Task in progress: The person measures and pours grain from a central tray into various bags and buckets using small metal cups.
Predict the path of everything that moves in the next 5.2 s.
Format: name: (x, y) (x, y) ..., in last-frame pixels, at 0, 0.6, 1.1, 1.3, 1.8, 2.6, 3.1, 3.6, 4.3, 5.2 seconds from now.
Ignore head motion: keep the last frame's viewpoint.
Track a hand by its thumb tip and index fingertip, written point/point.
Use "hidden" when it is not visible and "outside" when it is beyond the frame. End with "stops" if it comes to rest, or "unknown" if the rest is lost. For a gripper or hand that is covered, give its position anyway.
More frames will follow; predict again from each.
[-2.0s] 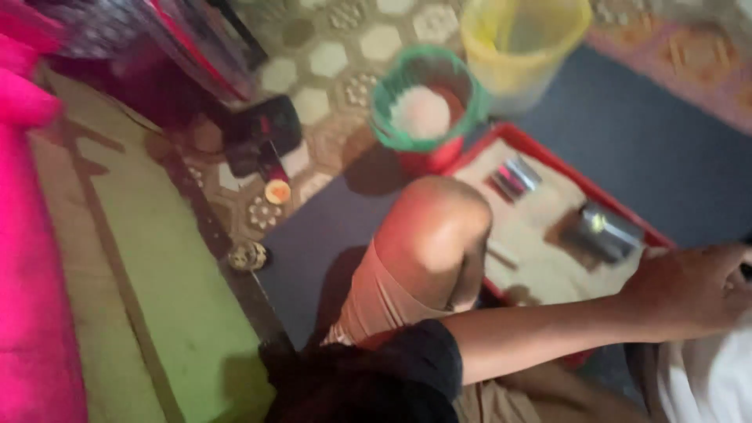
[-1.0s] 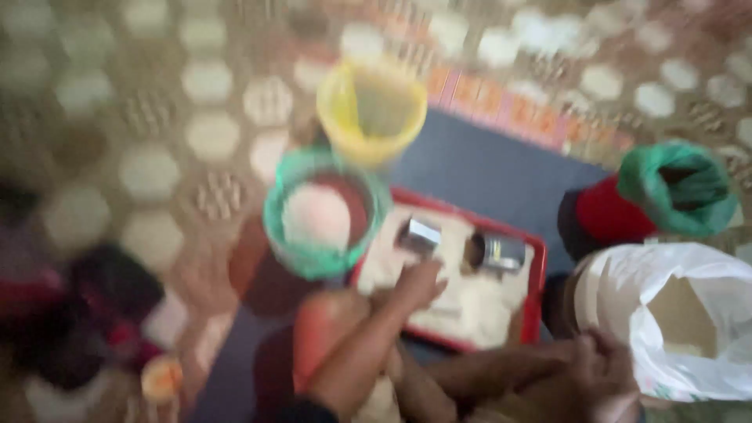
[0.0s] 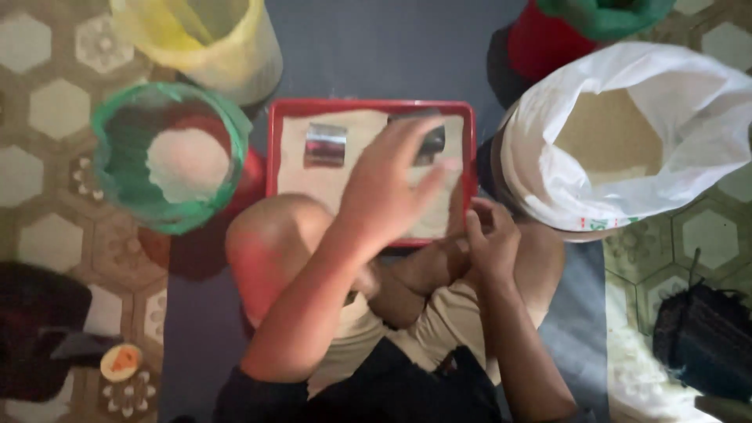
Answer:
small shiny steel cup: (325, 146) (325, 146) (350, 149) (371, 160) (335, 155) (371, 168) (348, 130) (335, 137) (369, 128) (376, 180)
large dark metal cup: (421, 136) (421, 136) (421, 136) (434, 140) (457, 152) (410, 167) (444, 139) (436, 131) (423, 142) (424, 143)
left hand: (451, 166)/(438, 120) (357, 163)/(326, 132) (362, 157)/(328, 128) (381, 173)/(346, 137) (348, 160)/(302, 133) (388, 176)/(347, 158) (364, 144)/(319, 121) (359, 149)/(313, 129) (368, 139)/(361, 129) (372, 210)/(373, 202)
right hand: (466, 213)/(470, 202) (423, 169)/(457, 132) (404, 162)/(444, 128) (410, 167)/(450, 141) (432, 171)/(483, 133) (389, 193)/(437, 151) (437, 151)/(467, 146) (406, 157)/(467, 123) (427, 145)/(434, 149) (431, 156)/(451, 142)

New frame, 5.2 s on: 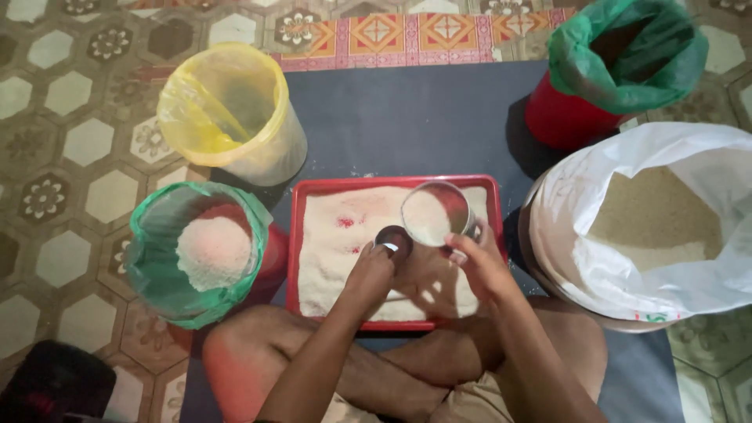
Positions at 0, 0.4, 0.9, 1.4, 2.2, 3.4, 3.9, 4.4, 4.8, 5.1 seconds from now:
short white plastic tube: (391, 295) (391, 295) (391, 295) (391, 295) (390, 284) (378, 255) stops
left hand: (389, 276)/(390, 268) (374, 299)/(374, 269) (387, 283)/(388, 254) (382, 268)/(369, 234) (376, 290)/(381, 279) (370, 274)/(373, 252) (364, 266)/(370, 251) stops
right hand: (444, 232)/(466, 214) (440, 239)/(460, 216) (437, 237)/(486, 218) (424, 239)/(479, 211) (423, 241)/(478, 206) (425, 244)/(479, 195) (423, 248)/(472, 195) stops

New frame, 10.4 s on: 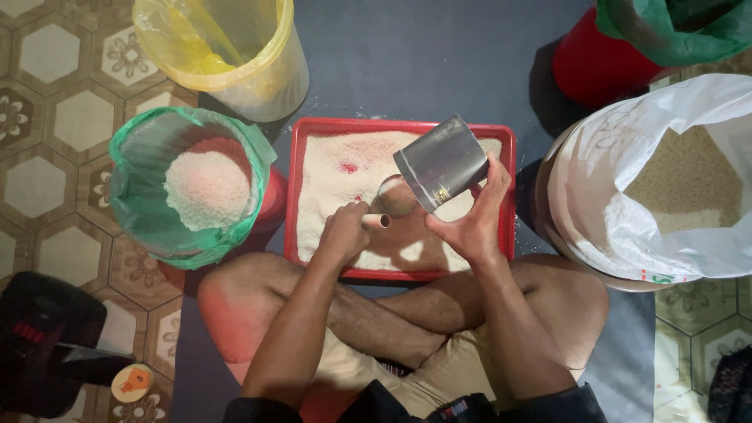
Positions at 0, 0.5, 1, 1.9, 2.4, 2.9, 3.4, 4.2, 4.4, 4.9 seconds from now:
large dark metal cup: (442, 162) (438, 166) (437, 164) (436, 164) (490, 161) (482, 170) (488, 164) stops
short white plastic tube: (371, 221) (372, 221) (373, 217) (373, 207) (380, 193) (395, 214) (396, 214) (376, 179) (382, 183) (410, 215)
left hand: (359, 231)/(367, 221) (358, 231)/(368, 218) (361, 229)/(369, 218) (360, 220)/(371, 204) (366, 215)/(365, 201) (377, 225)/(372, 212) (378, 227)/(365, 223) (370, 206)/(360, 207) (375, 209)/(366, 210) (394, 233)/(390, 230)
right hand: (423, 212)/(492, 150) (424, 214)/(486, 155) (424, 211)/(488, 152) (424, 206)/(475, 165) (455, 217)/(548, 150) (459, 203)/(529, 165) (463, 194)/(537, 163) stops

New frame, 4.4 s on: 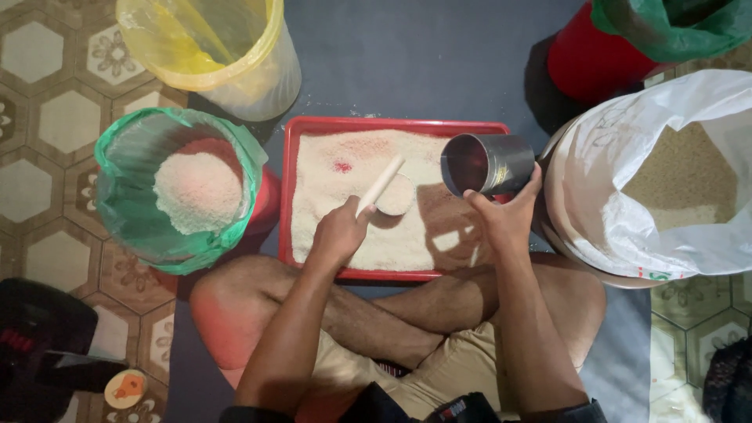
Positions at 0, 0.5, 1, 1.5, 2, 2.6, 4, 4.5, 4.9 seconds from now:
small shiny steel cup: (395, 196) (395, 196) (395, 196) (395, 196) (395, 196) (384, 194) (185, 177) (180, 176) (179, 170)
short white plastic tube: (378, 186) (406, 216) (367, 177) (407, 236) (396, 245) stops
left hand: (371, 210)/(362, 212) (390, 235)/(387, 232) (365, 208)/(354, 202) (389, 250)/(387, 238) (391, 229)/(363, 185) (403, 211)/(365, 165) (138, 150)/(132, 155) (137, 162)/(140, 155) (131, 159)/(135, 150)
right hand: (462, 193)/(536, 165) (462, 194)/(535, 167) (462, 194)/(533, 167) (460, 195)/(531, 166) (455, 191)/(529, 164) (450, 189)/(523, 163) (447, 196)/(521, 170) (444, 195)/(517, 171) (458, 186)/(524, 168)

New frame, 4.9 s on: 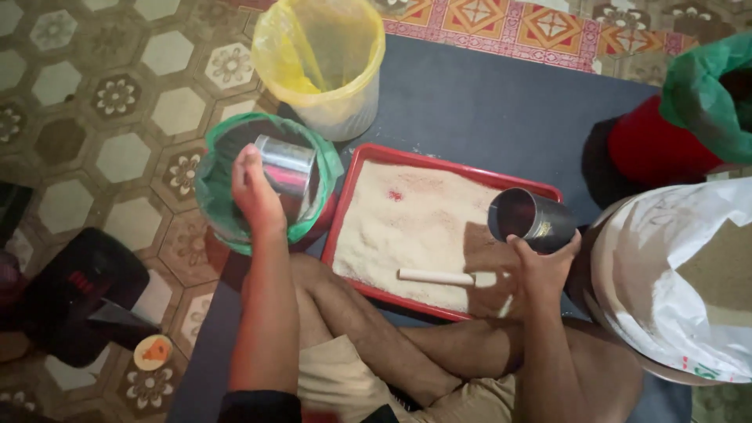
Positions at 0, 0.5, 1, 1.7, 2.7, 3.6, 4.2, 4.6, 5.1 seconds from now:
left hand: (254, 150)/(255, 145) (250, 151)/(253, 145) (252, 160)/(259, 154) (243, 162)/(245, 159) (247, 165)/(259, 158) (241, 162)/(260, 159) (235, 162)/(262, 159) (241, 163)/(267, 160) (242, 160)/(267, 153)
right hand: (513, 234)/(579, 230) (510, 238)/(575, 226) (525, 246)/(579, 232) (535, 230)/(537, 222) (535, 232)/(542, 222) (536, 230)/(545, 221) (539, 229)/(550, 224) (537, 233)/(568, 240) (520, 245)/(576, 232)

